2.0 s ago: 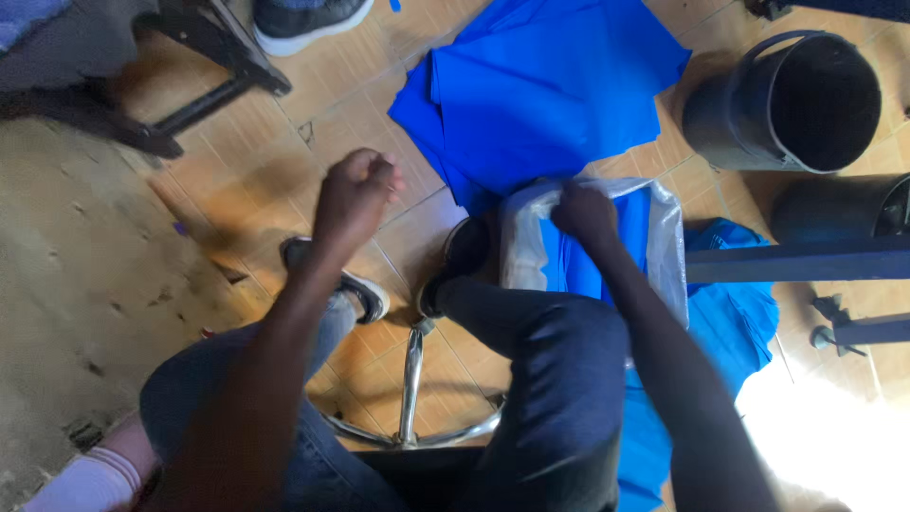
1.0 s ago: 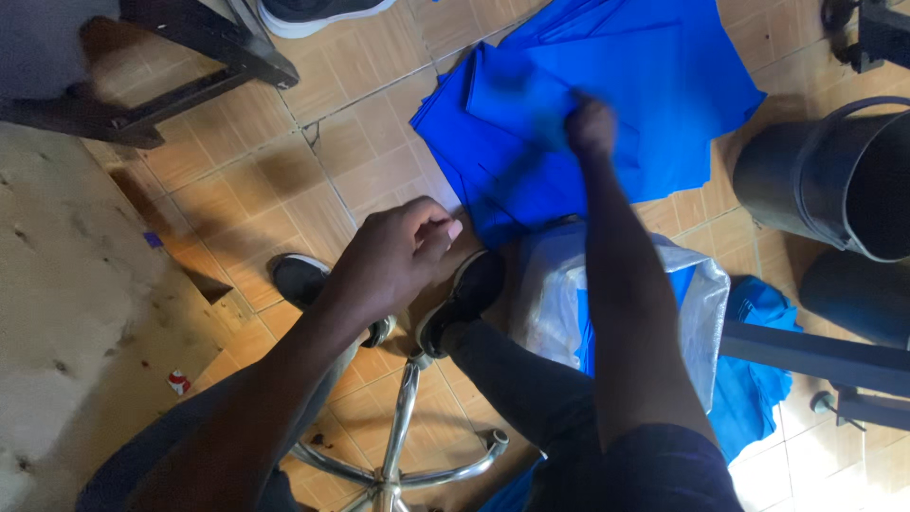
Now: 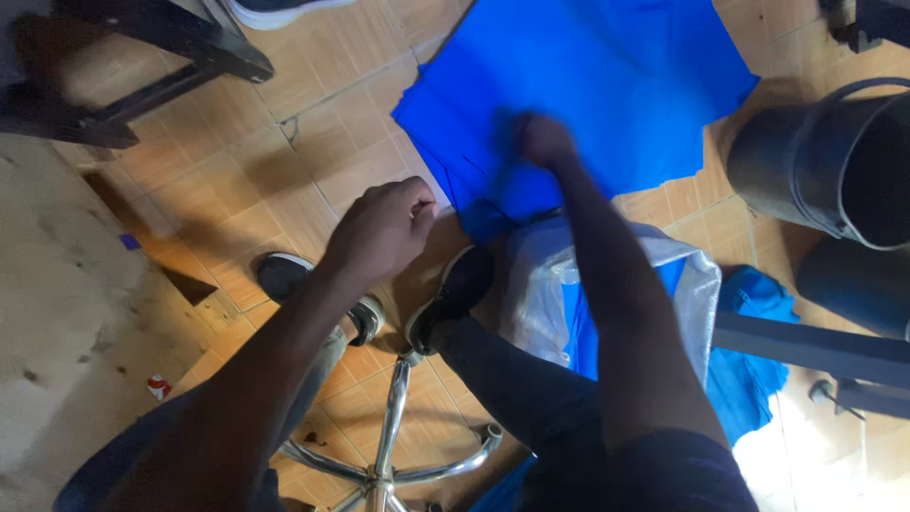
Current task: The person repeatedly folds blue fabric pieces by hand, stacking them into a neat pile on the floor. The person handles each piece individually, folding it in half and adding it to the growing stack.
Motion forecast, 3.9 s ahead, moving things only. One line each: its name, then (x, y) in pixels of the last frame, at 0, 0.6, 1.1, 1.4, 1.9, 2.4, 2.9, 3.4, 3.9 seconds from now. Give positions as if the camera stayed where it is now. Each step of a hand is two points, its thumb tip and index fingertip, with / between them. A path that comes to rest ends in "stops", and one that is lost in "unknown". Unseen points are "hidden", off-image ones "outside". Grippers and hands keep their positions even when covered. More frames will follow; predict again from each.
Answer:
bunch of blue fabric bags: (562, 92) (540, 81) (438, 138) (396, 162) (279, 218) (281, 156) (294, 172) (301, 162) (371, 171)
blue fabric bag: hidden hidden (499, 131) (499, 131) (499, 131) (499, 131) (480, 115) (364, 153) hidden
left hand: (428, 208)/(428, 213) (425, 186)/(427, 188) (464, 129)/(487, 166) (385, 139)/(407, 140) (295, 195)/(342, 217) (295, 152)/(348, 173) (302, 161)/(353, 181) (325, 141)/(351, 190) (409, 168)/(448, 179)
right hand: (521, 138)/(522, 136) (479, 172)/(488, 169) (472, 185)/(467, 171) (441, 219)/(409, 228) (515, 187)/(514, 191) (480, 176)/(476, 161) (466, 171)/(476, 162) (484, 116)/(491, 108) (422, 235)/(447, 185)

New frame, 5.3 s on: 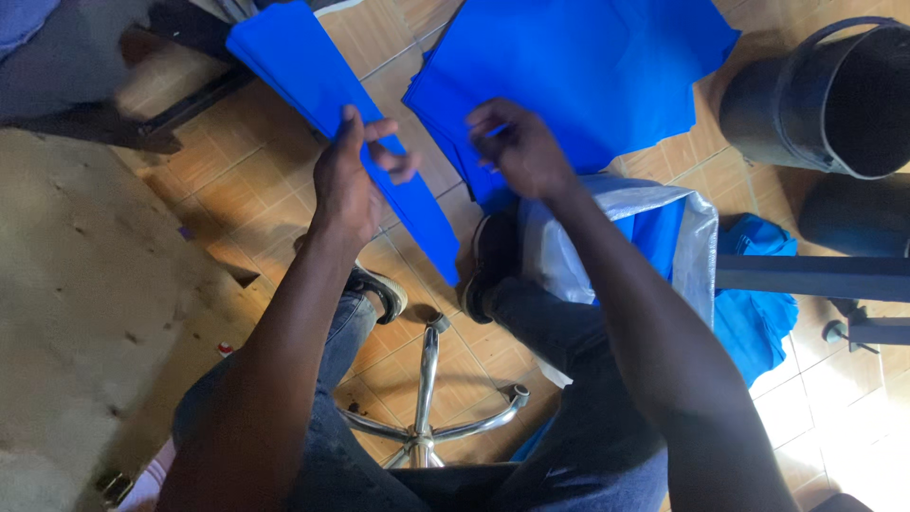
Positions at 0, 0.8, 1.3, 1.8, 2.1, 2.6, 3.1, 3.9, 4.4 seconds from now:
bunch of blue fabric bags: (355, 142) (354, 134) (363, 138) (369, 142) (394, 145) (406, 132) (383, 135) (347, 144) (344, 133)
blue fabric bag: (533, 78) (533, 78) (533, 78) (522, 71) (420, 90) (391, 146) hidden hidden hidden
left hand: (350, 110)/(394, 125) (357, 112)/(388, 129) (364, 113)/(396, 132) (375, 120)/(408, 124) (411, 119)/(442, 122) (406, 93)/(447, 101) (402, 102)/(438, 104) (337, 107)/(390, 121) (323, 103)/(408, 118)
right hand: (479, 143)/(469, 123) (479, 157)/(470, 139) (480, 147)/(467, 142) (461, 129)/(481, 116) (467, 116)/(485, 130) (425, 151)/(423, 125) (397, 182)/(382, 158) (504, 150)/(501, 144) (470, 156)/(469, 139)

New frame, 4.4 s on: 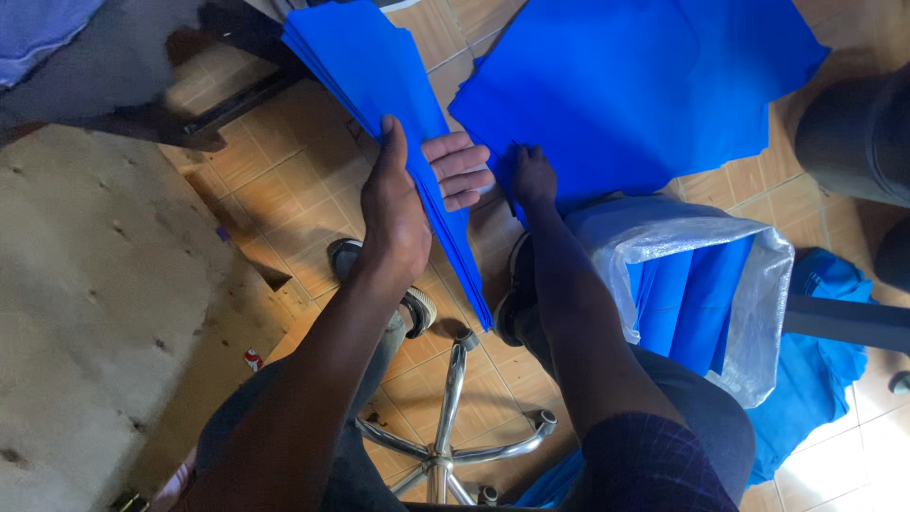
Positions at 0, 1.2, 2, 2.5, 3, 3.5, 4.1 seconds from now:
bunch of blue fabric bags: (401, 149) (455, 148) (463, 144) (446, 155) (417, 153) (409, 142) (396, 143)
blue fabric bag: (590, 85) (530, 146) (490, 143) hidden hidden hidden hidden
left hand: (383, 117)/(470, 135) (495, 142)/(521, 135) (477, 122)/(504, 125) (452, 111)/(476, 108) (411, 151)/(484, 123) (353, 98)/(464, 109) (353, 107)/(452, 119)
right hand: (518, 169)/(519, 151) (586, 174)/(579, 159) (500, 181)/(497, 123) (509, 202)/(465, 187) (571, 164)/(568, 135) (554, 152)/(550, 151) (518, 161)/(518, 148)

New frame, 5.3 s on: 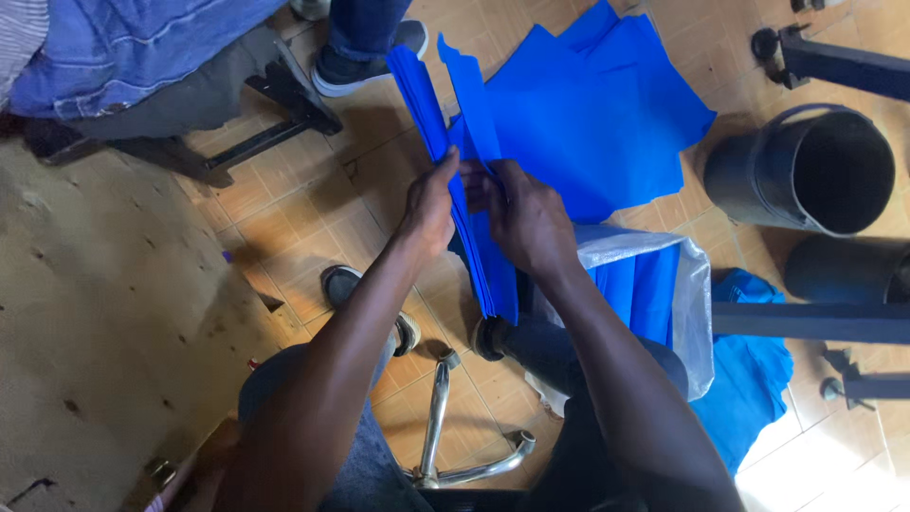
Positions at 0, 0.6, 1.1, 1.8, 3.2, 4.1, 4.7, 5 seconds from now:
bunch of blue fabric bags: (448, 182) (451, 180) (425, 166) (399, 182) (451, 188) (444, 169) (422, 171) (413, 179)
blue fabric bag: (488, 164) (464, 173) hidden hidden hidden hidden hidden hidden
blue fabric bag: (562, 121) (562, 121) (562, 121) (562, 121) (497, 163) (464, 170) hidden hidden
left hand: (458, 146)/(482, 161) (458, 145)/(492, 160) (420, 149)/(448, 157) (394, 151)/(430, 175) (472, 163)/(493, 180) (443, 141)/(481, 155) (431, 146)/(451, 165) (426, 152)/(433, 184)
right hand: (486, 186)/(489, 173) (460, 197)/(463, 172) (449, 220)/(433, 195) (494, 194)/(485, 191) (501, 197)/(507, 186) (459, 201)/(454, 178) (513, 180)/(521, 164) (476, 204)/(474, 192)

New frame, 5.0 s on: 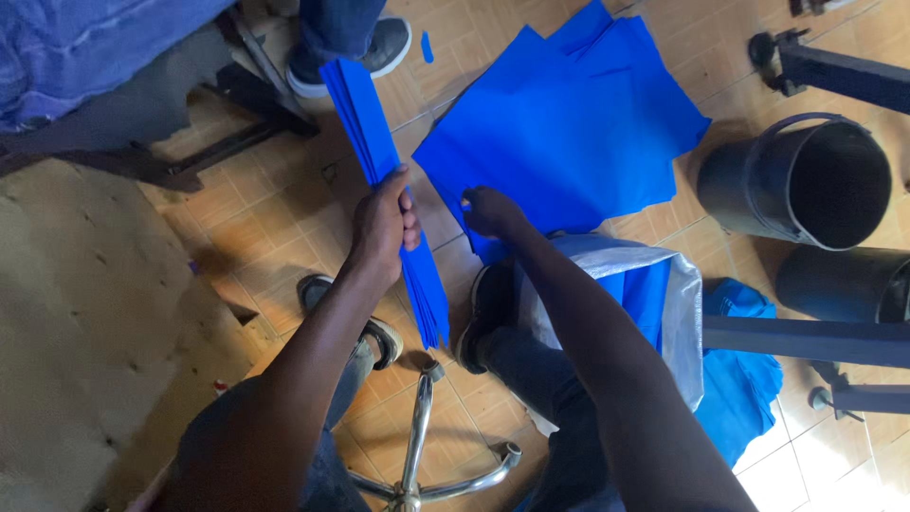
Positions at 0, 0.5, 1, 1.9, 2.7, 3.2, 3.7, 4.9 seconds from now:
bunch of blue fabric bags: (391, 196) (396, 202) (405, 201) (433, 187) (400, 192) (402, 192) (402, 199) (418, 194)
blue fabric bag: (533, 131) (533, 131) (521, 145) (427, 196) hidden hidden hidden hidden
blue fabric bag: hidden hidden hidden (559, 147) (559, 147) (559, 147) (559, 147) (499, 167)
left hand: (406, 168)/(413, 203) (410, 175)/(416, 211) (413, 164)/(452, 191) (465, 161)/(472, 156) (408, 163)/(437, 184) (411, 169)/(439, 196) (411, 180)/(440, 208) (437, 166)/(464, 181)
right hand: (464, 213)/(462, 200) (462, 211)/(473, 197) (465, 175)/(469, 171) (466, 203)/(467, 185) (508, 159)/(508, 166) (518, 194)/(515, 190) (480, 191)/(493, 181) (505, 138)/(507, 164)

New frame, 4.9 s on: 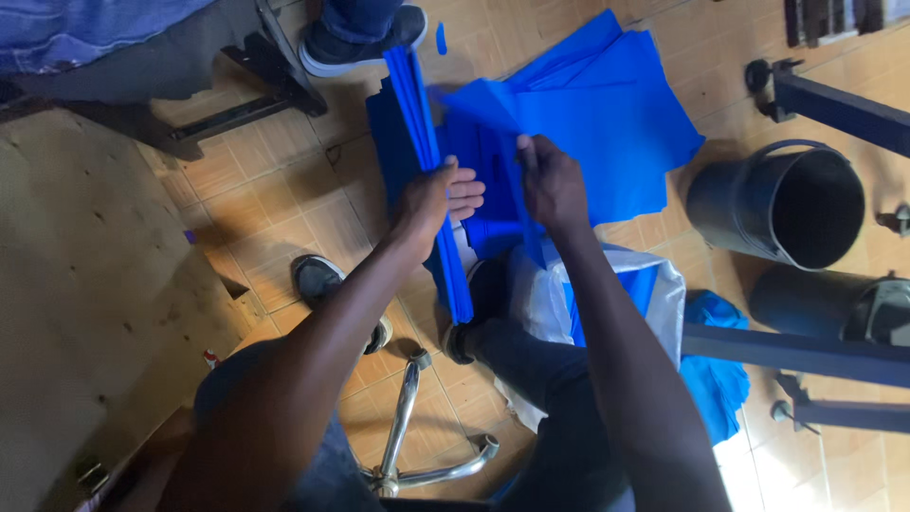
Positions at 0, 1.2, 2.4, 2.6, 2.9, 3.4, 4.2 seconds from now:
bunch of blue fabric bags: (429, 182) (444, 169) (431, 180) (436, 179) (432, 174) (430, 171) (453, 173)
blue fabric bag: (509, 164) (458, 174) hidden hidden hidden hidden hidden
blue fabric bag: (594, 149) (594, 149) (594, 149) (594, 149) (581, 139) (572, 145) (487, 148)
left hand: (452, 156)/(474, 173) (468, 127)/(490, 141) (419, 146)/(465, 190) (424, 144)/(469, 190) (419, 139)/(463, 181) (449, 137)/(475, 171) (479, 149)/(497, 167)
right hand: (521, 135)/(518, 160) (461, 188)/(455, 183) (482, 184)/(493, 178) (486, 180)/(496, 177) (491, 175)/(507, 173) (531, 146)/(537, 154) (499, 172)/(497, 159)

